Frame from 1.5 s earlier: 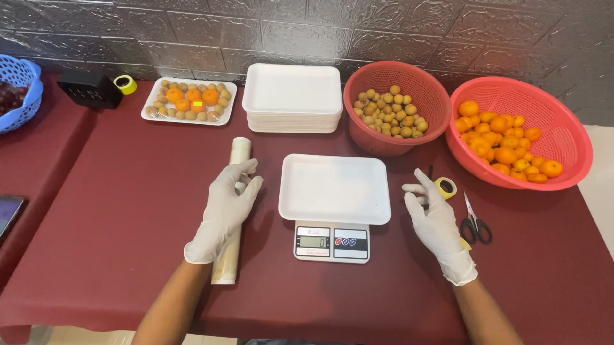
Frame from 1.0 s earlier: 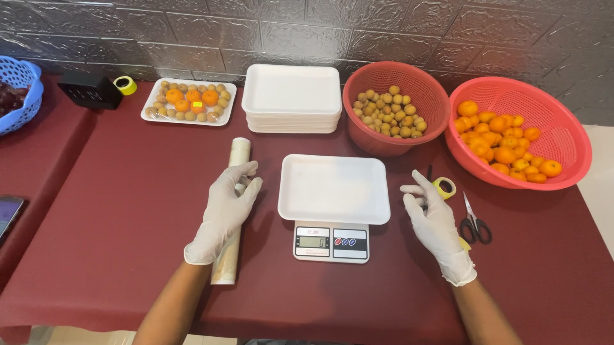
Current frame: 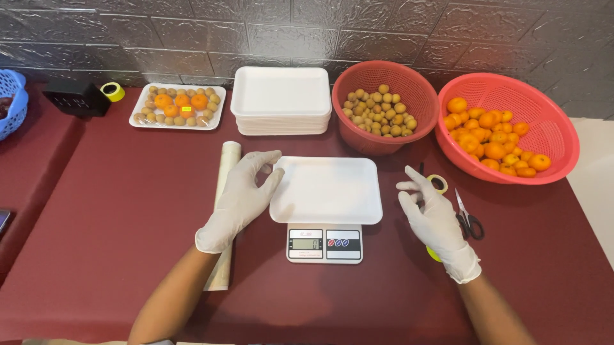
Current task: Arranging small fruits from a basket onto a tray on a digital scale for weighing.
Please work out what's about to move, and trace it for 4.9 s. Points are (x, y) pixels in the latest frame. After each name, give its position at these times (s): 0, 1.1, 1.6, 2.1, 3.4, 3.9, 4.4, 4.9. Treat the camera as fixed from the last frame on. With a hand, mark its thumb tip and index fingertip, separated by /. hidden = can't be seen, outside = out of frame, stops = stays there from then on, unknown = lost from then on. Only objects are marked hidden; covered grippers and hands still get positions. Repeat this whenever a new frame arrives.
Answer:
small brown longan fruit: hidden hidden hidden hidden (351, 127) (321, 160) (322, 165) (321, 166)
left hand: (279, 174)/(279, 154) (408, 100)/(409, 97) (390, 114)/(393, 113) (392, 114)/(388, 117) (345, 135)/(350, 121) (315, 172)/(320, 155) (317, 180)/(321, 161) (314, 177)/(319, 162)
right hand: (403, 197)/(406, 171) (457, 99)/(460, 85) (405, 116)/(407, 111) (399, 110)/(401, 107) (351, 140)/(354, 119) (324, 174)/(323, 154) (325, 177)/(322, 161) (325, 179)/(321, 162)

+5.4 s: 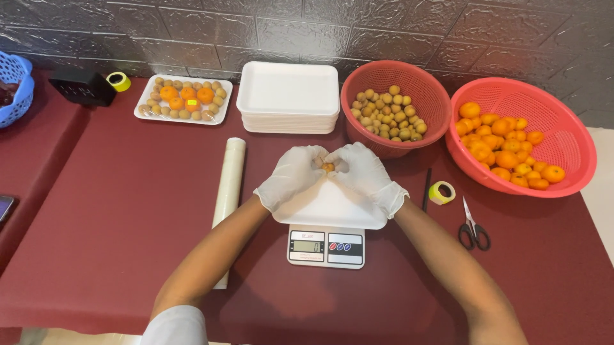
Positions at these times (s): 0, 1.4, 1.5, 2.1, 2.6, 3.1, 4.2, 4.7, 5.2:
small tan longan fruit: hidden hidden hidden hidden hidden hidden hidden (376, 94) (353, 126)
left hand: (322, 178)/(326, 163) (318, 178)/(322, 157) (319, 178)/(322, 157) (324, 173)/(326, 152) (376, 111)/(378, 100) (379, 109)/(376, 107) (367, 107)/(369, 104) (368, 102)/(372, 93) (347, 136)/(349, 124)
right hand: (330, 180)/(327, 164) (338, 182)/(332, 160) (339, 180)/(335, 159) (343, 175)/(341, 157) (393, 106)/(394, 91) (381, 113)/(381, 101) (377, 116)/(376, 113) (374, 102)/(377, 84) (351, 136)/(353, 114)

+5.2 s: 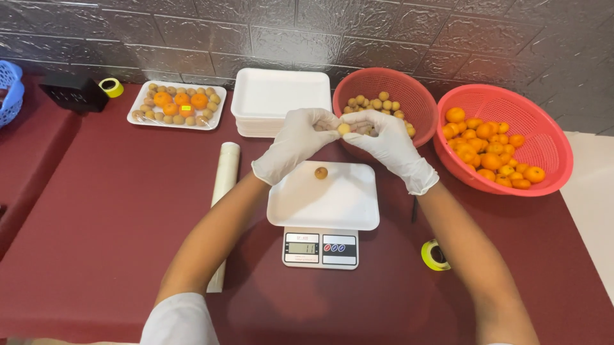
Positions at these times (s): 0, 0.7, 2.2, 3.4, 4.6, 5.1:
small tan longan fruit: (343, 128) (326, 190) (325, 215) stops
left hand: (338, 139)/(339, 127) (320, 200)/(324, 188) (318, 224)/(321, 213) (355, 171)/(360, 163) (366, 107)/(364, 108) (363, 106)/(363, 106)
right hand: (341, 139)/(343, 118) (328, 195)/(322, 181) (329, 221)/(323, 205) (366, 171)/(364, 159) (403, 117)/(403, 103) (401, 115)/(408, 111)

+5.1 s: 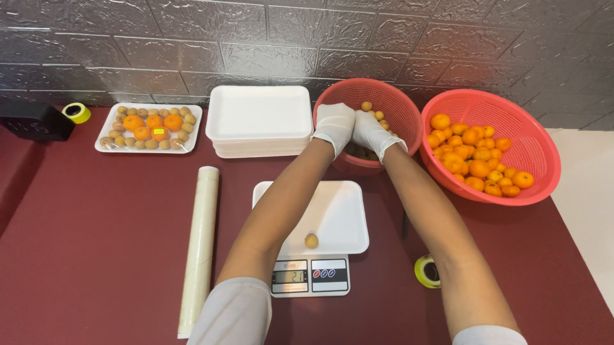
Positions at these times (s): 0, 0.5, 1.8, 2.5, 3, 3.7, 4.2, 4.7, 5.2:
small tan longan fruit: hidden hidden (309, 171) (323, 192) stops
left hand: (348, 121)/(348, 121) (344, 120)/(345, 118) (307, 183)/(308, 172) (317, 202)/(318, 192) (315, 204)/(315, 195) (307, 207)/(307, 196) (312, 199)/(315, 187) (329, 177)/(330, 170) (350, 132)/(350, 130)
right hand: (387, 127)/(394, 122) (342, 128)/(343, 121) (308, 185)/(307, 166) (325, 205)/(320, 186) (323, 207)/(319, 188) (324, 207)/(320, 185) (337, 198)/(335, 185) (351, 178)/(351, 167) (360, 125)/(358, 116)

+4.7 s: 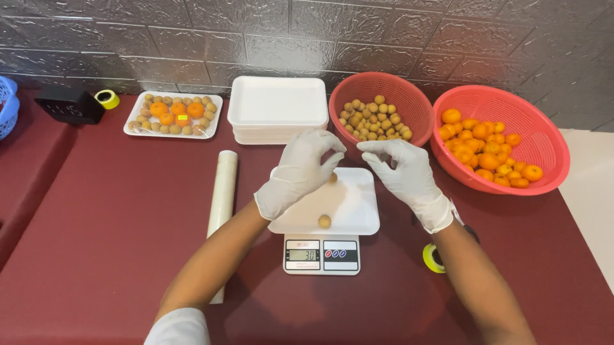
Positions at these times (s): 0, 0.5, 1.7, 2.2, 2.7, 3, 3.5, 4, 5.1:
small brown longan fruit: hidden hidden hidden hidden hidden (366, 107) (352, 110) (336, 161) (339, 215)
left hand: (341, 158)/(342, 151) (361, 118)/(361, 117) (359, 117)/(360, 115) (358, 119)/(361, 118) (356, 120)/(363, 117) (357, 111)/(364, 107) (348, 119)/(352, 105) (332, 174)/(336, 161) (327, 228)/(330, 209)
right hand: (362, 156)/(362, 146) (371, 111)/(370, 103) (379, 102)/(375, 102) (365, 110)/(362, 105) (365, 123)/(361, 117) (366, 114)/(366, 103) (349, 119)/(356, 101) (335, 170)/(333, 152) (340, 224)/(340, 206)

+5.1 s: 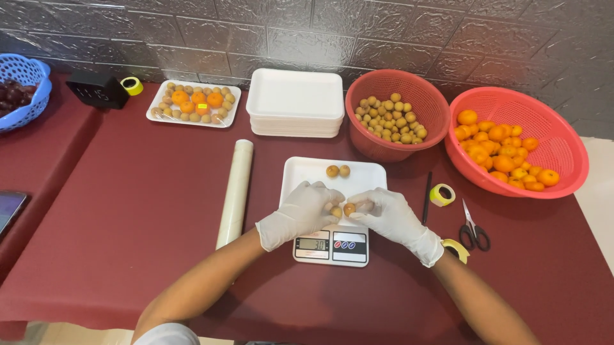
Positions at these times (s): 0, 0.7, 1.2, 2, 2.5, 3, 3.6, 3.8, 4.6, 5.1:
left hand: (336, 222)/(340, 203) (335, 223)/(338, 204) (336, 225)/(338, 202) (335, 220)/(339, 199) (331, 221)/(335, 200) (332, 222)/(337, 205) (337, 217)/(341, 197) (352, 202)/(350, 189) (378, 109)/(378, 109) (377, 124)/(377, 115)
right hand: (350, 218)/(351, 201) (345, 222)/(345, 203) (345, 222)/(346, 200) (349, 218)/(352, 198) (351, 221)/(350, 199) (346, 223)/(345, 204) (350, 218)/(348, 197) (363, 208)/(362, 193) (385, 112)/(383, 100) (370, 127)/(374, 124)

